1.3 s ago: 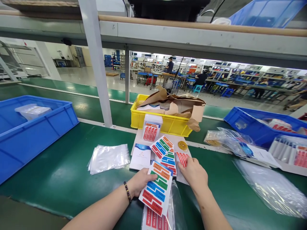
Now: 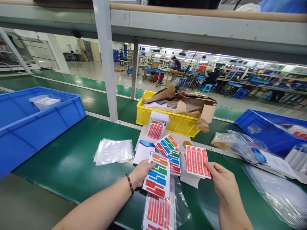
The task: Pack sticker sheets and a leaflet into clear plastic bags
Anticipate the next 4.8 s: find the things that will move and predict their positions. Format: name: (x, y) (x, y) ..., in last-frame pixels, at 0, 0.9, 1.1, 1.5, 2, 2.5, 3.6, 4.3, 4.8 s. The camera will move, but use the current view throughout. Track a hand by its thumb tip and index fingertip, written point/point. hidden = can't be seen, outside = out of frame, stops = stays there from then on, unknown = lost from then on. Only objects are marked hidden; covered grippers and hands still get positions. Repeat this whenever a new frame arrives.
multicolored sticker sheet: (158, 175) (157, 153) (159, 154) (164, 159) (195, 153) (179, 156) hidden hidden hidden
red sticker sheet: (198, 161) (159, 171) (159, 172) (161, 177) (181, 159) (170, 169) (171, 196) (169, 193) (154, 197)
clear plastic bag: (166, 208) (166, 208) (166, 208) (166, 208) (160, 200) (154, 195) (180, 195) (172, 190) (157, 196)
left hand: (159, 164)/(161, 163) (160, 165)/(163, 162) (162, 168)/(163, 165) (163, 174)/(165, 169) (160, 175)/(160, 175) (161, 177)/(162, 177) (164, 171)/(161, 176) (165, 175)/(164, 175) (158, 168)/(160, 172)
right hand: (203, 163)/(201, 166) (166, 171)/(166, 177) (167, 169)/(169, 175) (170, 168)/(173, 174) (190, 160)/(189, 155) (179, 164)/(178, 159) (169, 179)/(167, 175) (170, 175)/(166, 175) (149, 203)/(150, 180)

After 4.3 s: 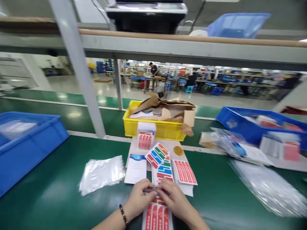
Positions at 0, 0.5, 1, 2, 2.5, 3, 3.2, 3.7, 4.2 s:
red sticker sheet: (157, 217) (141, 227) outside stops
clear plastic bag: (157, 214) (148, 220) (142, 223) (142, 223) (142, 223) (142, 223) (142, 223) hidden hidden
clear plastic bag: (102, 174) (102, 174) (102, 174) (141, 199) (143, 208) (143, 212) (149, 213) (145, 225) (158, 225)
white and blue leaflet: (136, 169) (136, 169) (136, 169) (136, 169) (136, 169) (136, 169) (136, 169) (132, 168) (149, 180)
left hand: (155, 191)/(155, 191) (147, 185)/(150, 188) (124, 167)/(125, 168) (147, 179)/(150, 184) (148, 186)/(148, 193) (147, 186)/(148, 183) (149, 198)/(146, 198) outside (145, 179)/(154, 192)
right hand: (160, 189)/(157, 191) (144, 228)/(143, 199) (148, 209)/(145, 194) (150, 188)/(146, 176) (151, 182)/(154, 189) (152, 190)/(150, 194) (159, 197)/(164, 206) (135, 181)/(131, 174) (157, 169)/(154, 169)

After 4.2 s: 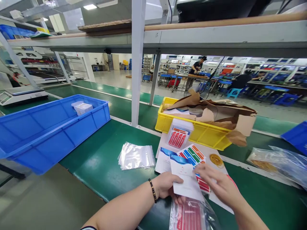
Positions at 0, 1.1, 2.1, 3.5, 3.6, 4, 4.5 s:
multicolored sticker sheet: (192, 155) (188, 192) (184, 191) (182, 166) (182, 165) (178, 167) (179, 168)
red sticker sheet: (232, 181) (224, 176) (224, 183) (191, 189) (191, 189) (191, 189) (192, 191)
left hand: (182, 176)/(191, 191) (191, 186)/(194, 185) (188, 183)/(189, 181) (192, 185)/(195, 185) (192, 185)/(194, 184) (193, 187)/(195, 185) (194, 191)/(196, 189)
right hand: (199, 171)/(193, 170) (214, 176)/(210, 176) (235, 191)/(225, 188) (206, 178)/(204, 178) stops

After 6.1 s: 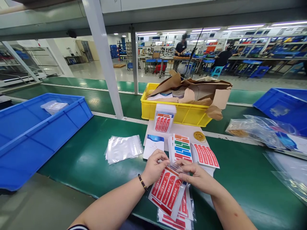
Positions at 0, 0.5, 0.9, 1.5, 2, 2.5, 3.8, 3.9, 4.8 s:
clear plastic bag: (168, 190) (174, 193) (174, 197) (175, 196) (179, 202) (177, 203) stops
red sticker sheet: (167, 190) (173, 192) (174, 198) (172, 196) (177, 201) stops
clear plastic bag: (124, 148) (124, 148) (124, 148) (124, 148) (124, 148) (127, 147) (166, 179) (167, 180) (178, 186)
left hand: (170, 161)/(170, 163) (172, 164)/(170, 166) (175, 169)/(174, 172) (161, 151)/(164, 152) (151, 147)/(154, 147) (128, 150)/(126, 153) (173, 166)/(169, 173) (172, 167)/(168, 174) (172, 179)/(172, 184)
right hand: (179, 173)/(178, 178) (180, 167)/(180, 168) (175, 168)/(178, 174) (163, 209)/(158, 179) (169, 193)/(164, 172) (178, 165)/(175, 166) (174, 165)/(176, 174) (176, 163)/(178, 171) (185, 164)/(182, 170)

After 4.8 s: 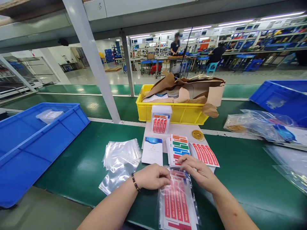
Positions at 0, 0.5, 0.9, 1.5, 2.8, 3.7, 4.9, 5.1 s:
clear plastic bag: (175, 192) (172, 204) (179, 207) stops
white and blue leaflet: (153, 151) (151, 150) (165, 165) (173, 180) (158, 186) hidden hidden hidden
multicolored sticker sheet: (180, 149) (180, 149) (180, 149) (181, 150) (174, 177) (170, 177) (178, 163) (177, 158)
red sticker sheet: (205, 155) (205, 155) (205, 155) (205, 155) (205, 155) (205, 155) (168, 173) (171, 176)
left hand: (171, 183)/(171, 188) (177, 196)/(177, 200) (162, 158)/(172, 161) (170, 178)/(177, 169) (167, 160)/(176, 163) (169, 166)/(174, 164) (170, 167)/(174, 163) (173, 172)/(176, 166)
right hand: (182, 166)/(181, 172) (157, 159)/(154, 156) (181, 165)/(175, 165) (185, 145)/(185, 138) (179, 157)/(180, 160) (206, 164)/(201, 157) (183, 163)/(183, 150) (182, 162)/(179, 155)

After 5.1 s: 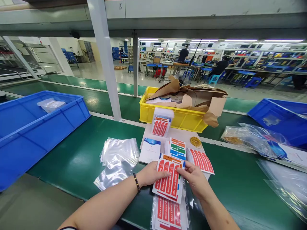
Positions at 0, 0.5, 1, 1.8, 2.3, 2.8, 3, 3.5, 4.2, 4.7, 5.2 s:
clear plastic bag: (175, 206) (170, 197) (168, 190) (169, 194) (171, 196) (174, 196) (174, 195) (171, 194) (173, 199) (172, 195) (177, 199)
multicolored sticker sheet: (176, 161) (191, 151) (176, 160) (180, 199) (181, 199) (183, 200) (183, 199) (179, 197) (180, 203) (181, 198) (185, 205)
red sticker sheet: (168, 178) (179, 161) (170, 176) (167, 194) (169, 196) (171, 194) (171, 194) (168, 193) (170, 200) (169, 197) (174, 200)
left hand: (170, 174)/(173, 168) (169, 175)/(174, 176) (169, 171)/(169, 172) (169, 168)/(166, 167) (169, 167)/(166, 169) (167, 163)/(163, 167) (167, 164)/(162, 167) (168, 165)/(164, 167) (171, 173)/(169, 174) (171, 175)/(171, 176) (169, 170)/(171, 171)
right hand: (180, 165)/(177, 158) (191, 159)/(191, 153) (181, 166)/(178, 160) (178, 174)/(172, 163) (177, 169)/(179, 173) (180, 167)/(184, 176) (180, 167)/(183, 177) (178, 169)/(181, 177) (173, 172)/(176, 180) (172, 173)/(176, 182) (177, 173)/(179, 180)

